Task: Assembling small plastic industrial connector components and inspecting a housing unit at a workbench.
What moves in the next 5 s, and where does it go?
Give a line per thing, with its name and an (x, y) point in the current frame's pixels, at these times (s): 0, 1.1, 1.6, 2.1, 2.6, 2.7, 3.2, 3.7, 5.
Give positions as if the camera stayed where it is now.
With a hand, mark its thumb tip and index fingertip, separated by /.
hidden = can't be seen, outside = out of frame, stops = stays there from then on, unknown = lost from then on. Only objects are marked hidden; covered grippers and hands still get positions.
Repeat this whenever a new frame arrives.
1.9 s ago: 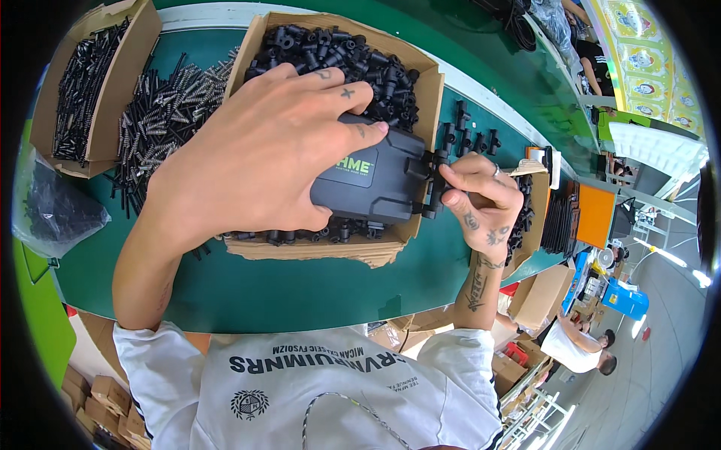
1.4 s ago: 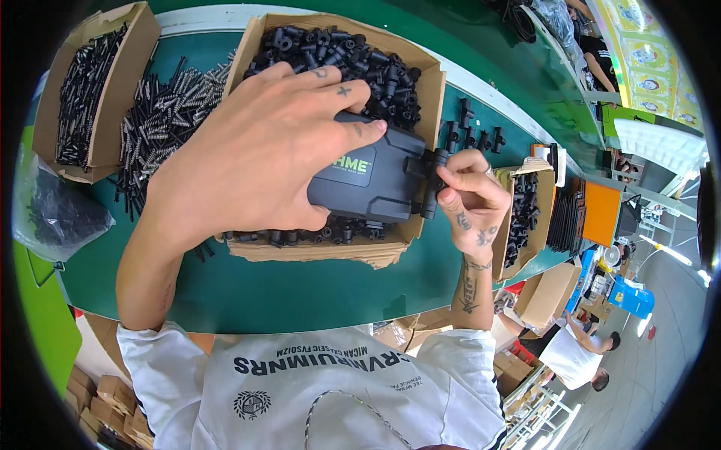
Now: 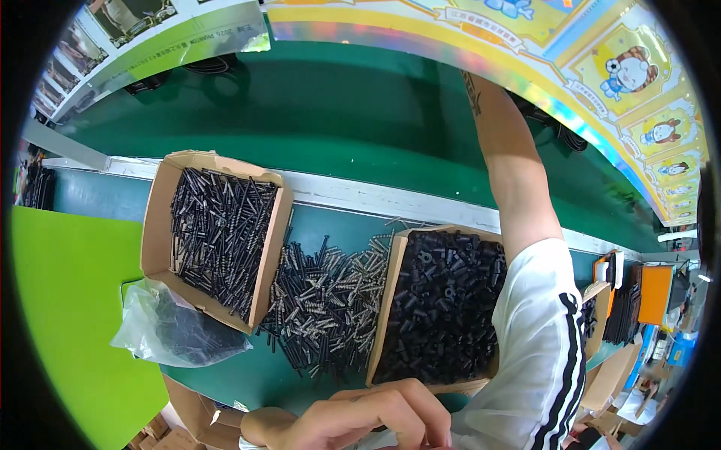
black plastic cross connector: hidden hidden hidden (560, 319) (546, 314) (541, 321) (525, 343) (524, 353) (508, 351)
small black plastic sleeve: hidden hidden hidden hidden (487, 326) (495, 333) (502, 341) (505, 349) hidden
left hand: outside outside (474, 437)/(484, 432) (452, 336)/(456, 326) (489, 331)/(495, 321) (492, 338)/(503, 327) (495, 346)/(509, 325) (499, 354)/(512, 341) (488, 346)/(511, 342)
right hand: (400, 24)/(406, 14) (573, 318)/(585, 305) (593, 314)/(600, 305) (544, 328)/(557, 306) (535, 322)/(552, 300) (532, 330)/(550, 309) (520, 349)/(541, 344) (533, 358)/(547, 361) (503, 362)/(519, 348)

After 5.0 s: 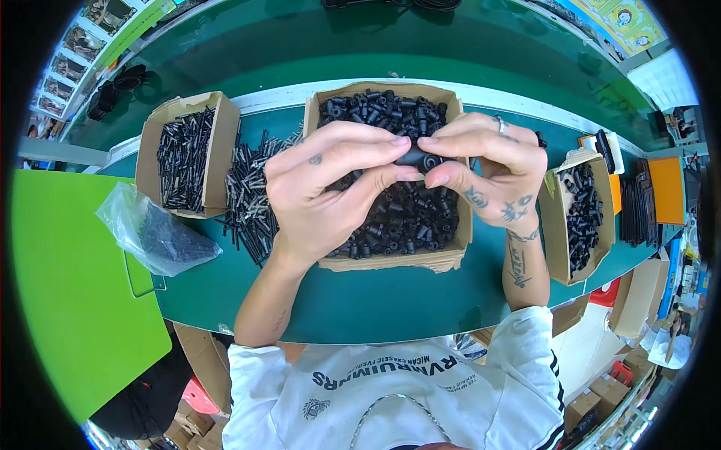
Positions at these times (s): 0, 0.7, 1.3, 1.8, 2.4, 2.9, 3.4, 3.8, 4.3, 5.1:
black plastic cross connector: (419, 160) (420, 155) (403, 133) (406, 130) (407, 132) (417, 147) (424, 150) (419, 143) (409, 175) (403, 194)
small black plastic sleeve: hidden (399, 155) (380, 136) (382, 132) (379, 136) (390, 148) (399, 153) (399, 169) (399, 190) (395, 211)
left hand: (400, 165)/(404, 137) (399, 164)/(399, 138) (387, 146)/(377, 124) (388, 146)/(380, 119) (384, 149)/(379, 121) (392, 156)/(390, 134) (397, 158)/(397, 142) (392, 158)/(403, 147) (364, 120)/(386, 124) (390, 134)/(401, 164)
right hand: (424, 181)/(425, 147) (433, 165)/(432, 133) (445, 158)/(442, 144) (428, 179)/(426, 162) (445, 146)/(434, 117) (442, 158)/(442, 125) (434, 150)/(443, 119) (408, 178)/(427, 110) (407, 191)/(418, 145) (408, 212)/(405, 164)

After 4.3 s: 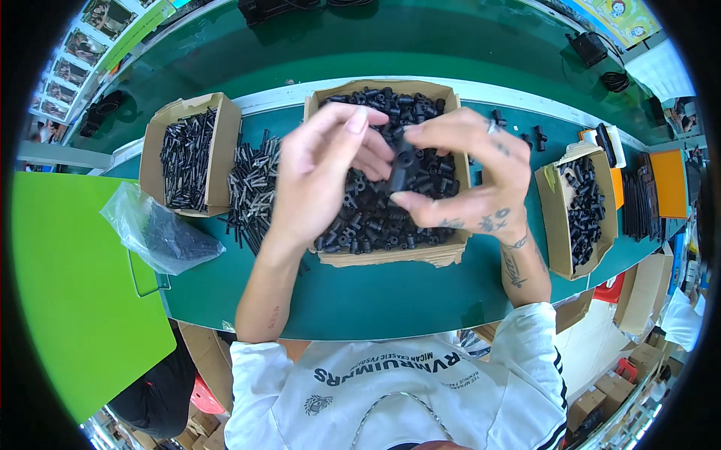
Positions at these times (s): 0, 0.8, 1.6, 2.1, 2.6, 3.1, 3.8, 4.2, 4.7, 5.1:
black plastic cross connector: (403, 165) (399, 186) (487, 116) (481, 120) (481, 120) hidden hidden hidden hidden hidden
black plastic cross connector: hidden hidden hidden hidden hidden (476, 156) (416, 146) (405, 142) (398, 146) (391, 142)
small black plastic sleeve: (397, 183) (394, 205) hidden hidden hidden hidden hidden hidden hidden hidden
small black plastic sleeve: hidden hidden hidden hidden (394, 163) (389, 146) (388, 150) (380, 148) (381, 149) (373, 140)
left hand: (362, 115)/(384, 119) (388, 129)/(400, 158) (412, 185)/(406, 170) (364, 180)/(376, 157) (391, 173)/(393, 162) (387, 160)/(395, 132) (400, 166)/(383, 138) (390, 167)/(376, 135) (400, 169)/(384, 136) (384, 152)/(368, 123)
right hand: (405, 185)/(415, 138) (407, 205)/(402, 157) (488, 136)/(477, 99) (593, 167)/(589, 165) (578, 190)/(579, 177) (471, 173)/(467, 137) (425, 159)/(425, 124) (416, 151)/(414, 121) (412, 138)/(405, 137) (405, 137)/(401, 139)

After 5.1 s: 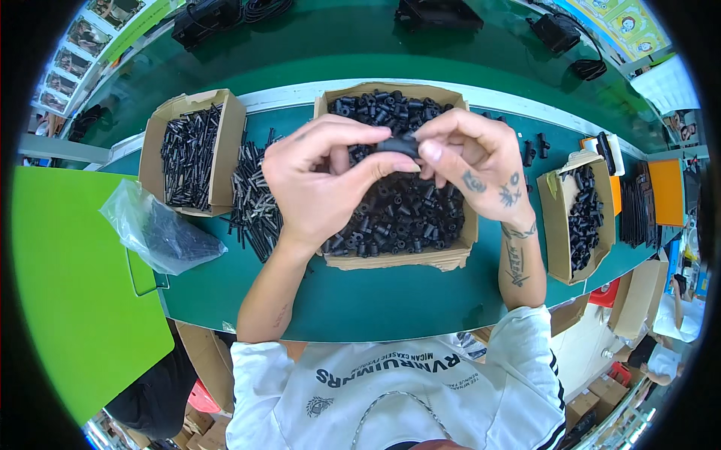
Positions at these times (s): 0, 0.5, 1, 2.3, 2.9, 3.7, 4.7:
black plastic cross connector: (402, 147) (407, 150) (397, 127) (401, 133) (395, 131) (408, 147) (399, 157)
small black plastic sleeve: (384, 145) (389, 151) (375, 128) (380, 140) (377, 142) (403, 167) (396, 178)
left hand: (395, 157)/(380, 128) (398, 164)/(385, 138) (389, 136)/(375, 116) (400, 159)/(373, 134) (387, 149)/(362, 132) (369, 117)/(384, 113) (388, 98)/(407, 135)
right hand: (416, 143)/(412, 145) (417, 145)/(416, 151) (423, 120)/(417, 129) (441, 144)/(459, 124) (420, 141)/(431, 123) (399, 180)/(417, 131) (397, 198)/(406, 163)

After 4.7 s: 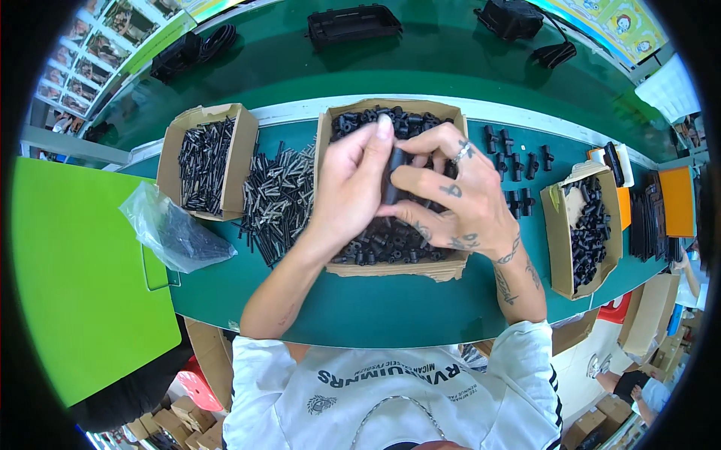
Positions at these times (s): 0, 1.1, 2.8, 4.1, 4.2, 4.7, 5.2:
black plastic cross connector: (393, 174) (518, 149) (540, 163) (475, 165) stops
black plastic HME housing: (354, 26) (337, 44) (449, 191) (382, 176) stops
small black plastic sleeve: (390, 195) (506, 172) (535, 183) (478, 180) stops
left hand: (383, 118)/(403, 153) (312, 54)/(296, 21) (414, 232)/(461, 152) (403, 209)/(436, 144) stops
right hand: (391, 213)/(397, 181) (483, 183)/(552, 130) (527, 200)/(556, 145) (480, 198)/(482, 160) (479, 198)/(482, 161) (481, 197)/(482, 159) (475, 193)/(471, 157)

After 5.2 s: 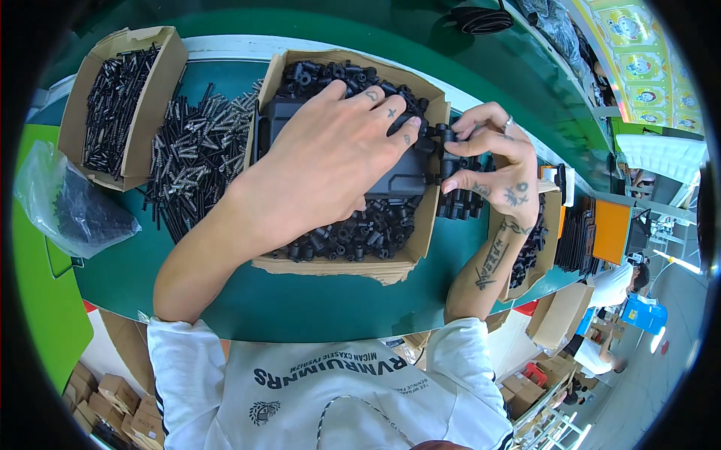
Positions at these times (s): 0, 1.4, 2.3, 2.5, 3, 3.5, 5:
black plastic cross connector: (449, 154) (448, 152) (447, 152) (447, 154) (445, 150) (476, 159) (474, 136)
black plastic HME housing: (349, 148) (347, 148) (347, 148) (349, 149) (347, 144) (355, 152) (337, 99)
small black plastic sleeve: (448, 171) (446, 175) (446, 178) (446, 179) (443, 174) (475, 185) hidden
left hand: (354, 187)/(414, 122) (358, 185)/(412, 121) (358, 188)/(411, 124) (357, 191)/(412, 126) (357, 186)/(415, 121) (378, 200)/(442, 131) (388, 145)/(422, 105)
right hand: (442, 188)/(452, 149) (445, 166)/(449, 152) (445, 167)/(449, 151) (444, 164)/(450, 154) (439, 160)/(443, 151) (484, 169)/(488, 154) (448, 167)/(479, 131)

